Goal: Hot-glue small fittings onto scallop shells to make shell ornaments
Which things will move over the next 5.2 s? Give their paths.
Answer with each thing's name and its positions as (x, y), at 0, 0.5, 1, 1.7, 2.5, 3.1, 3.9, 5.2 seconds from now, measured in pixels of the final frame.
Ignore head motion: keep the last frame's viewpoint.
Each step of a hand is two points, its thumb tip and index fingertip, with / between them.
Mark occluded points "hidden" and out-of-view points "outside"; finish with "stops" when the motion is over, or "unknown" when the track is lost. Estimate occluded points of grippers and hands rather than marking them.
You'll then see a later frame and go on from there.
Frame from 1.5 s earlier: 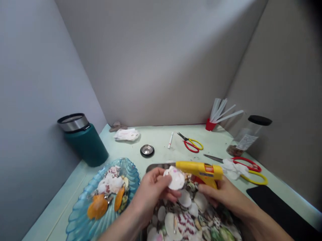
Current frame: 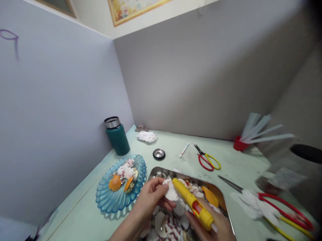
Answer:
yellow hot glue gun: (194, 204) (187, 211) (183, 220) (191, 231) (188, 229) (188, 229) (193, 214) hidden
white scallop shell with pink spots: (171, 190) (166, 188) (163, 185) (164, 192) stops
left hand: (171, 183)/(170, 187) (167, 184)/(165, 186) (163, 179)/(163, 185) (164, 186)/(166, 186) (166, 188)/(164, 185) (167, 190)/(164, 184) (168, 192)/(164, 185) (164, 185)/(167, 190)
right hand: (188, 214)/(186, 201) (191, 221)/(182, 205) (191, 222)/(183, 206) (190, 235)/(185, 221) outside outside (197, 237)/(200, 207) unknown

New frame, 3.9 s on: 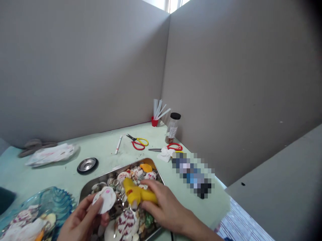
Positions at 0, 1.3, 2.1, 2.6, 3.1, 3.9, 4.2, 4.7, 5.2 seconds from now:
yellow hot glue gun: (136, 194) hidden (137, 183) (135, 191) (123, 183) stops
white scallop shell with pink spots: (105, 200) (104, 200) (103, 205) (90, 202) (84, 204) (103, 204) (101, 206) (99, 207) (103, 208)
left hand: (107, 201)/(103, 197) (101, 197)/(108, 198) (97, 196)/(103, 208) (90, 197)/(91, 201) (86, 200)/(87, 197) (106, 204)/(104, 195) (106, 202)/(105, 194) (104, 201)/(104, 197) (107, 204)/(106, 198)

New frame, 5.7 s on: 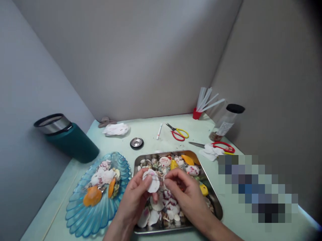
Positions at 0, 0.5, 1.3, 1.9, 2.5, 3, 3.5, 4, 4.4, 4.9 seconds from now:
yellow hot glue gun: (175, 166) (175, 166) (175, 166) (175, 166) (175, 166) (175, 166) (179, 181) (195, 171) (189, 177) (186, 177)
white scallop shell with pink spots: (151, 181) (145, 187) (152, 181) (156, 183) (156, 185) (158, 188) (154, 181) (153, 177) (155, 177) (156, 180)
thin metal pin fitting: (158, 177) (148, 179) (158, 176) (159, 176) (160, 177) (161, 179) (155, 177) (154, 177) (156, 177) (157, 178)
left hand: (153, 176)/(154, 174) (148, 180)/(154, 184) (151, 174)/(151, 178) (158, 178)/(158, 176) (158, 177)/(159, 176) (157, 177)/(159, 178) (152, 173)/(153, 171) (154, 173)/(150, 171) (154, 173)/(153, 173) (156, 174)/(154, 177)
right hand: (167, 179)/(167, 183) (153, 184)/(149, 182) (165, 179)/(163, 179) (165, 176)/(167, 182) (165, 177)/(169, 185) (165, 178)/(169, 187) (193, 192)/(187, 183) (190, 182)/(189, 168) (180, 190)/(177, 184) (177, 192)/(174, 186)

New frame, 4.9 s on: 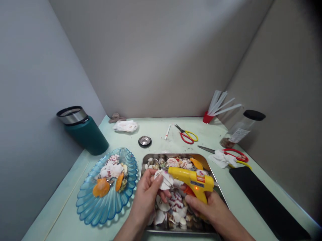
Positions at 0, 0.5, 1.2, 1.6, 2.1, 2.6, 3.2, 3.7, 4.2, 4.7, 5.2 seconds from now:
yellow hot glue gun: (195, 181) (193, 186) (189, 194) (193, 196) (190, 197) (191, 197) (190, 197) (191, 197) (191, 197) (191, 199) (193, 195)
thin metal pin fitting: (166, 178) (164, 176) stops

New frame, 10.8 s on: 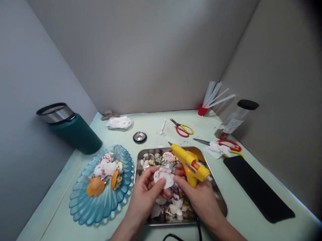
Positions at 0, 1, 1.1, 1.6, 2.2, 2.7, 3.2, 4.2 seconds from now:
yellow hot glue gun: hidden (195, 166) (196, 166) (199, 169) (201, 171) (201, 172) (200, 174) (200, 179)
left hand: (166, 178)/(162, 173) (163, 176)/(160, 176) (164, 177)/(161, 177) (164, 179)/(165, 178) (163, 179)/(166, 179) (164, 177)/(165, 179) (164, 175)/(163, 179) (163, 175)/(165, 175)

